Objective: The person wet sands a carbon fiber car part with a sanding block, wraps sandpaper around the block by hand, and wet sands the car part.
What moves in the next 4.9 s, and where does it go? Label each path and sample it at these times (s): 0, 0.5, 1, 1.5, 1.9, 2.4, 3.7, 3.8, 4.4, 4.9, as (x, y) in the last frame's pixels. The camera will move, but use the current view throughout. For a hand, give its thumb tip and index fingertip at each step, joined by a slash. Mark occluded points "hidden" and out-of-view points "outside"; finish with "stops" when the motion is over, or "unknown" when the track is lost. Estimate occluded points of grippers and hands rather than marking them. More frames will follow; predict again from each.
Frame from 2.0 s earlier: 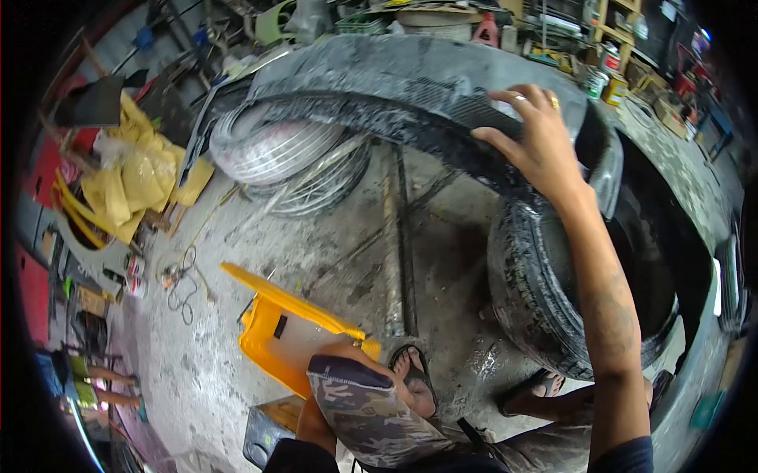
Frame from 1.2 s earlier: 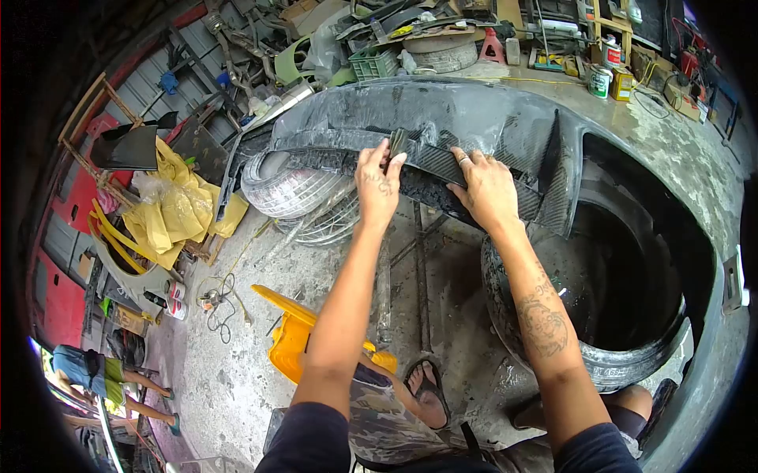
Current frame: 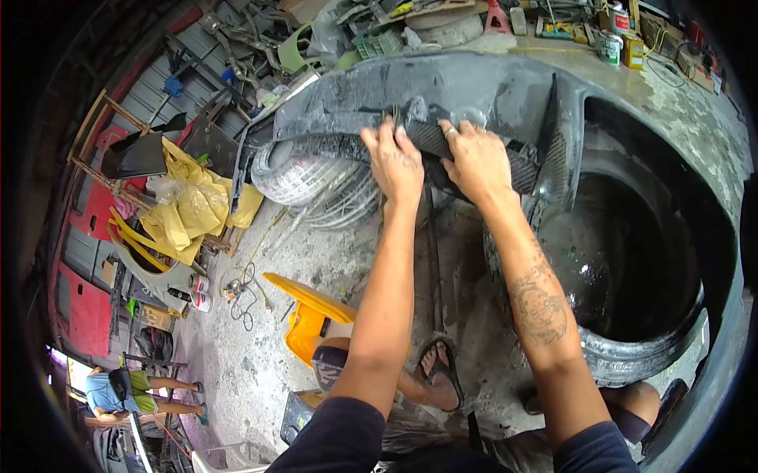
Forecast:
small sanding block wrapped in dark sandpaper: (391, 119) (376, 120) (392, 115) (400, 116) (402, 128) (400, 130) (397, 116) (400, 122) (400, 115) (402, 126)
left hand: (404, 126)/(394, 117) (380, 124)/(371, 113) (401, 127)/(391, 109) (402, 129)/(393, 108) (404, 146)/(397, 125) (407, 146)/(396, 126) (403, 130)/(396, 108) (402, 143)/(396, 123) (401, 128)/(396, 108) (400, 141)/(399, 117)

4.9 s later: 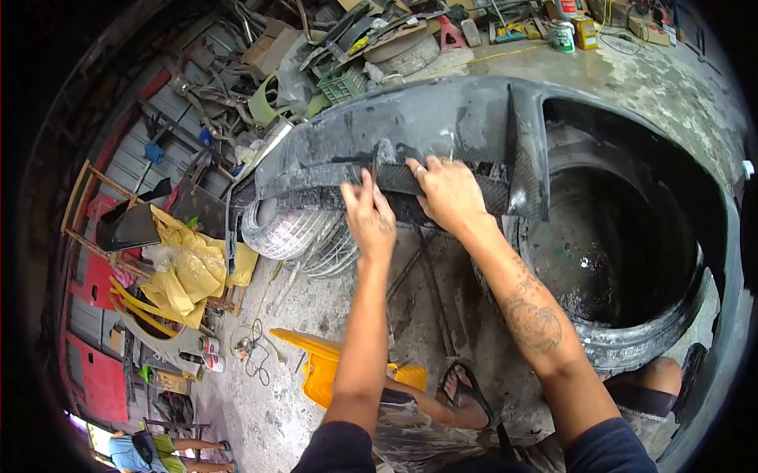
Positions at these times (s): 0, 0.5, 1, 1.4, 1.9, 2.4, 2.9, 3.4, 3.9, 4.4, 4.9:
small sanding block wrapped in dark sandpaper: (372, 171) (344, 157) (371, 168) (369, 160) (369, 164) (370, 162) (369, 167) (372, 174) (358, 155) (357, 182) (368, 170)
left hand: (374, 186)/(368, 164) (347, 165)/(339, 152) (376, 182)/(367, 163) (374, 172)/(366, 155) (374, 168)/(368, 155) (371, 173)/(367, 160) (376, 177)/(366, 163) (373, 187)/(366, 168) (364, 161)/(356, 150) (365, 185)/(349, 172) (371, 178)/(365, 166)

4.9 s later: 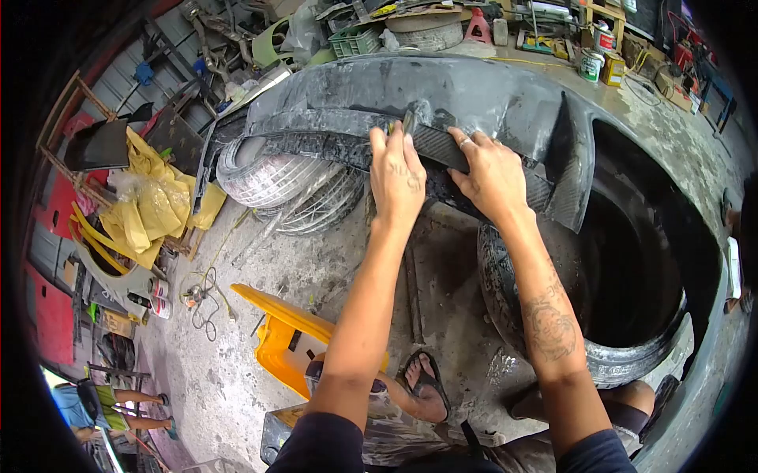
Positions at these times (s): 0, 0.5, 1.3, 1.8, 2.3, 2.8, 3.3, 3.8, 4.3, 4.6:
small sanding block wrapped in dark sandpaper: (405, 125) (411, 114) (397, 123) (413, 144) (387, 242) (462, 281) (500, 315) (486, 327) (459, 318) (468, 322)
left hand: (408, 134)/(402, 120) (418, 114)/(416, 116) (397, 130)/(387, 113) (418, 149)/(412, 130) (401, 232)/(383, 211) (478, 283)/(470, 262) (514, 317)/(503, 295) (493, 328)/(487, 309) (457, 324)/(457, 305) (466, 326)/(466, 305)
right hand: (459, 169)/(456, 127) (457, 168)/(455, 127) (453, 170)/(453, 127) (458, 160)/(460, 141) (515, 229)/(552, 162) (645, 469)/(659, 458) (650, 461)/(667, 427) (724, 340)/(712, 304) (713, 378)/(703, 350) (736, 262)/(702, 258)

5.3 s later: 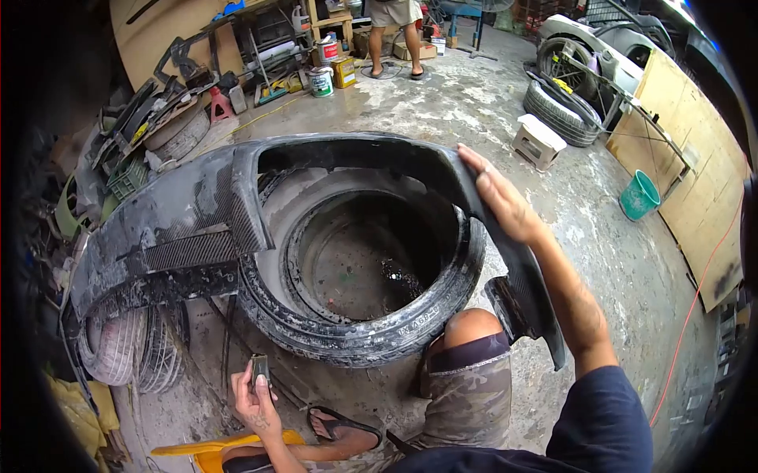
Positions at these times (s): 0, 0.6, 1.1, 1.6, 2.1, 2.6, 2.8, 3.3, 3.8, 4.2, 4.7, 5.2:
small sanding block wrapped in dark sandpaper: (259, 370) (251, 384) (185, 427) (249, 459) (212, 457) (154, 445) (121, 321) (146, 266) (124, 271) (138, 257) stops
left hand: (259, 375)/(253, 362) (251, 388)/(244, 372) (188, 434)/(179, 422) (246, 457)/(243, 458) (268, 454)/(266, 454) (155, 444)/(151, 439) (126, 326)/(113, 312) (147, 269)/(139, 264) (126, 271)/(121, 265) (137, 259)/(135, 255) stops
right hand: (475, 181)/(464, 147) (452, 239)/(464, 178) (434, 208)/(430, 163) (390, 291)/(367, 258) (218, 318)/(186, 271) (175, 345)/(158, 311) (155, 281)/(142, 237) (170, 279)/(163, 251) (170, 279)/(163, 252) (170, 279)/(163, 252) (172, 283)/(164, 257) (171, 277)/(164, 251)

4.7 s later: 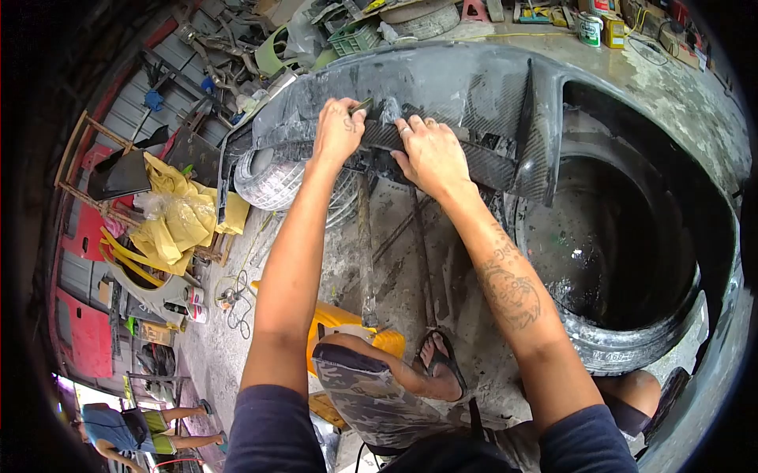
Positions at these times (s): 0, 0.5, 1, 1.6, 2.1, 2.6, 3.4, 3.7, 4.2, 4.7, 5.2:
small sanding block wrapped in dark sandpaper: (360, 109) (361, 110) (372, 111) (372, 117) (372, 115) (370, 112) (374, 116) (374, 115) (375, 113) (373, 114) (369, 113)
left hand: (362, 108)/(355, 100) (361, 111)/(356, 105) (372, 115)/(367, 106) (369, 123)/(366, 114) (374, 118)/(370, 108) (366, 116)/(361, 107) (370, 119)/(367, 108) (371, 126)/(368, 115) (368, 124)/(367, 113) (366, 122)/(364, 111) (363, 119)/(362, 106)

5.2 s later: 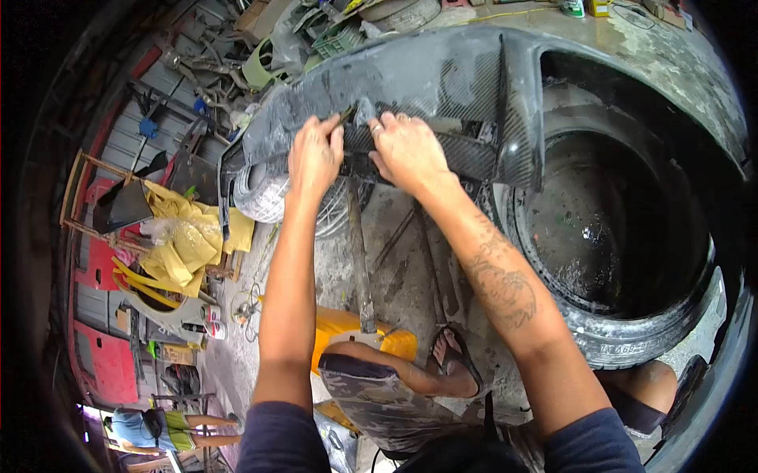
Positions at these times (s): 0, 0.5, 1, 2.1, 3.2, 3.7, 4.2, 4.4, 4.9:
small sanding block wrapped in dark sandpaper: (342, 118) (345, 116) (346, 116) (347, 120) (346, 118) (306, 130) (325, 124) (335, 122) (344, 120)
left hand: (337, 125)/(336, 113) (339, 123)/(338, 110) (341, 126)/(339, 114) (344, 131)/(340, 122) (344, 126)/(339, 119) (302, 137)/(299, 129) (320, 132)/(319, 122) (328, 130)/(326, 120) (341, 129)/(337, 120)

